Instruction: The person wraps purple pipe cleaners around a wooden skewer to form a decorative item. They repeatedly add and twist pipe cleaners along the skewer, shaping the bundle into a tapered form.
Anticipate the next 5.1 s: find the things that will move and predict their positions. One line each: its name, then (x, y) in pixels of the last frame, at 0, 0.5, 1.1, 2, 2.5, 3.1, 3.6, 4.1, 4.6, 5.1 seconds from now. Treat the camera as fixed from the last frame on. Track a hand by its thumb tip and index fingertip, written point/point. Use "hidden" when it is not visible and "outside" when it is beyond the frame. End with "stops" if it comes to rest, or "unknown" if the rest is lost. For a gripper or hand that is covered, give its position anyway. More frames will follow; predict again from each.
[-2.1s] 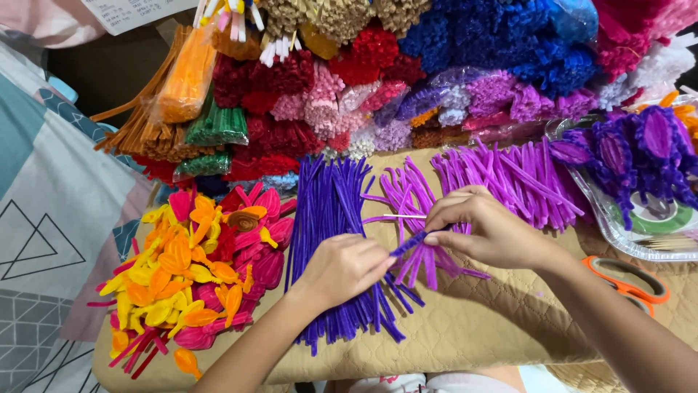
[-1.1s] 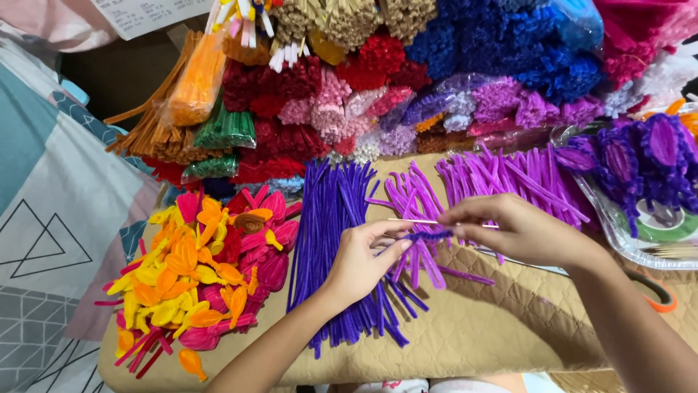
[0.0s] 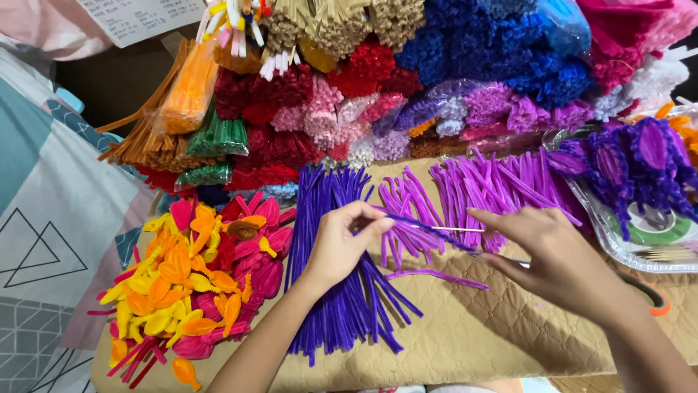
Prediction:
purple and magenta pipe cleaner petal: (420, 228) (417, 228) (398, 236) (414, 282) (409, 261) (412, 249) (403, 254) stops
left hand: (390, 223)/(386, 224) (420, 237)/(413, 212) (419, 241)/(429, 240) (432, 299)/(433, 316) (432, 265)/(435, 280) (421, 260)/(433, 265) (426, 262)/(438, 243) (427, 271)/(442, 263) (431, 271)/(452, 261) (434, 271)/(458, 276)
right hand: (484, 262)/(470, 215) (428, 229)/(429, 231) (406, 226)/(404, 227) (430, 266)/(406, 263) (417, 245)/(390, 225) (425, 234)/(419, 240) (412, 246)/(398, 240) (417, 245)/(414, 238) (414, 250)/(411, 252) (412, 252)/(404, 249)

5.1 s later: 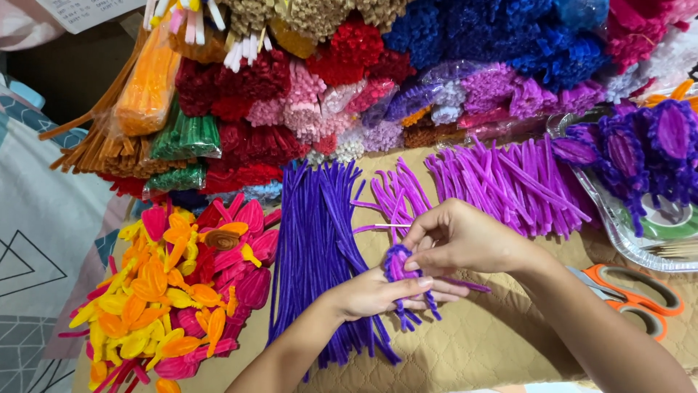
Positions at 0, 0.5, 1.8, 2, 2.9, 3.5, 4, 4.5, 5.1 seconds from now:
purple and magenta pipe cleaner petal: (400, 267) (360, 237) (349, 245) (346, 243) (359, 230) (372, 239) (373, 306) (402, 303) (398, 287)
left hand: (432, 284)/(459, 286) (380, 223)/(396, 192) (368, 222)/(372, 178) (365, 222)/(371, 179) (383, 226)/(383, 222) (332, 213)/(383, 223) (395, 296)/(394, 297) (401, 312)/(387, 320) (385, 299)/(387, 293)
right hand: (408, 264)/(399, 260) (394, 243)/(387, 234) (376, 261)/(374, 221) (378, 257)/(377, 222) (400, 231)/(397, 225) (412, 231)/(405, 226) (405, 289)/(407, 292) (424, 279)/(417, 275) (390, 269)/(391, 272)

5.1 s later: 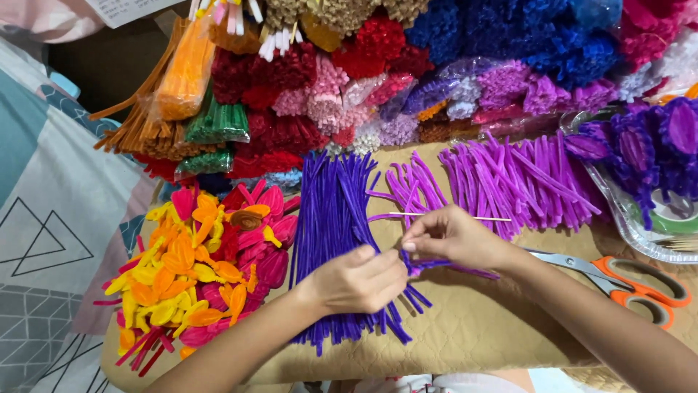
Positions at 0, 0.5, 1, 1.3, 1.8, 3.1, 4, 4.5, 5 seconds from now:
purple and magenta pipe cleaner petal: (412, 266) (409, 264) (385, 256) (411, 266) hidden (426, 200) (434, 198) hidden hidden
left hand: (400, 277)/(401, 273) (398, 271)/(396, 271) (399, 258)/(393, 256) (405, 270)/(395, 274) (396, 265)/(395, 266) (426, 223)/(412, 227) (437, 230)/(433, 220) (436, 237)/(439, 218) (381, 192)/(381, 178)
right hand: (405, 250)/(405, 252) (406, 255)/(403, 254) (396, 250)/(401, 244) (407, 257)/(412, 267) (406, 268)/(410, 261) (434, 199)/(436, 189) (452, 213)/(449, 209) outside (432, 199)/(430, 195)

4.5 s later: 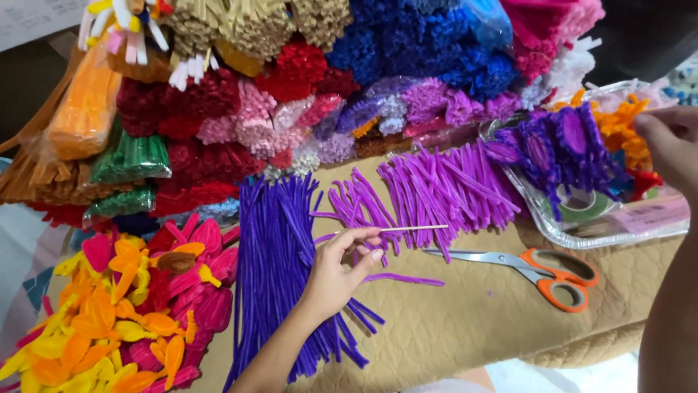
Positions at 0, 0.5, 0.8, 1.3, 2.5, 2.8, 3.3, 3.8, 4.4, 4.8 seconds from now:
folded magenta pipe cleaner bunch: hidden hidden hidden (366, 167) (319, 216) (323, 220) (308, 209) (306, 213) (312, 212) (311, 210)
left hand: (379, 253)/(380, 233) (322, 213)/(321, 199) (322, 215)/(322, 202) (336, 222)/(339, 207) (324, 217)/(319, 220) (315, 209)/(319, 210) (272, 204)/(273, 203) (274, 206)/(281, 204) (283, 207)/(287, 205) (285, 205)/(290, 204)
right hand: (637, 115)/(636, 115) (372, 215)/(371, 211) (375, 206)/(382, 206) (378, 188)/(376, 182) (334, 223)/(326, 223) (335, 229)/(331, 236) (344, 216)/(336, 216) (340, 226)/(330, 208) (342, 222)/(331, 220) (341, 221)/(327, 214)

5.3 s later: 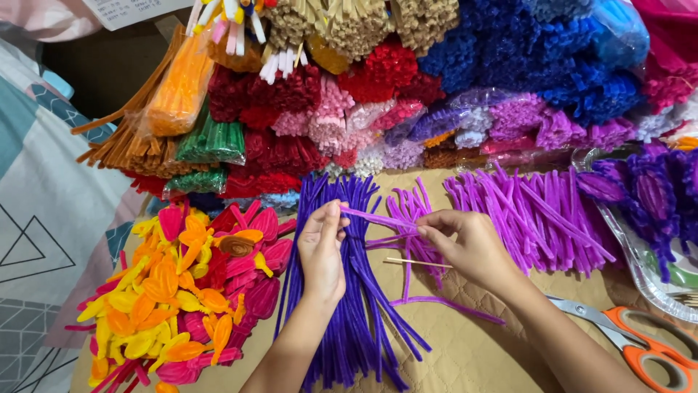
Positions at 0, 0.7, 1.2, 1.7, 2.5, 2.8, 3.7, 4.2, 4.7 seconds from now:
folded magenta pipe cleaner bunch: (371, 217) (399, 218) (406, 231) (393, 232) (379, 227) (374, 227) (390, 222) (339, 222) (326, 216)
magenta pipe cleaner: hidden hidden hidden hidden hidden hidden (431, 260) (405, 236) (405, 204)
left hand: (334, 207)/(337, 203) (352, 212)/(356, 208) (409, 241)/(406, 234) (376, 223)/(378, 222) (355, 219)/(357, 218) (371, 220)/(376, 213) (414, 214)/(413, 203) (369, 204)/(366, 199) (349, 196)/(351, 193)
right hand: (424, 232)/(418, 229) (451, 203)/(438, 196) (417, 237)/(418, 199) (396, 258)/(396, 213) (402, 240)/(397, 232) (404, 241)/(402, 223) (424, 250)/(416, 253) (418, 253)/(414, 254) (460, 215)/(446, 203)

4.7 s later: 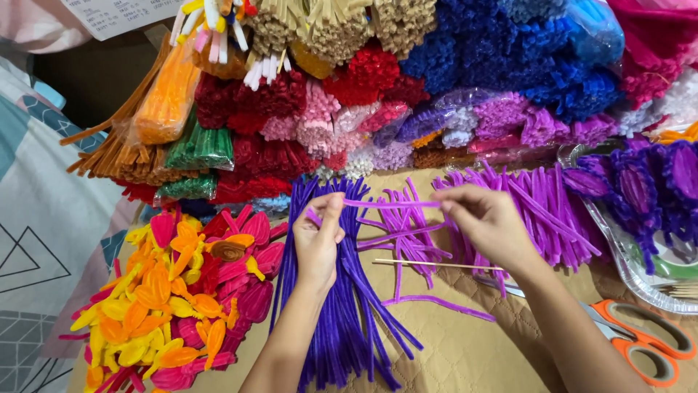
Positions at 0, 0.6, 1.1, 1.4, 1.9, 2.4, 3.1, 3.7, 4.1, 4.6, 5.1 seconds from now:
folded magenta pipe cleaner bunch: (315, 218) (371, 238) (333, 237) (328, 238) (330, 237) (355, 229) (370, 236) (356, 236) (351, 228) (354, 238) (331, 230)
magenta pipe cleaner: (393, 204) (405, 227) (380, 222) (376, 224) (375, 224) (372, 232) hidden hidden hidden hidden hidden
magenta pipe cleaner: hidden hidden hidden hidden hidden hidden (424, 233) (396, 228) hidden hidden hidden
left hand: (338, 198)/(340, 195) (410, 231)/(405, 226) (356, 210)/(354, 208) (353, 212)/(353, 212) (352, 212)/(354, 216) (350, 205)/(373, 206) (398, 226)/(401, 222) (392, 219)/(392, 216) (364, 212)/(381, 206) (392, 221)/(384, 211) (358, 207)/(359, 202)
right hand: (447, 214)/(433, 202) (411, 235)/(421, 176) (395, 240)/(401, 227) (397, 241)/(397, 233) (397, 237)/(394, 235) (434, 230)/(446, 238) (430, 229)/(430, 197) (406, 238)/(403, 230) (431, 233)/(424, 224) (411, 249)/(409, 242) (411, 250)/(405, 246)

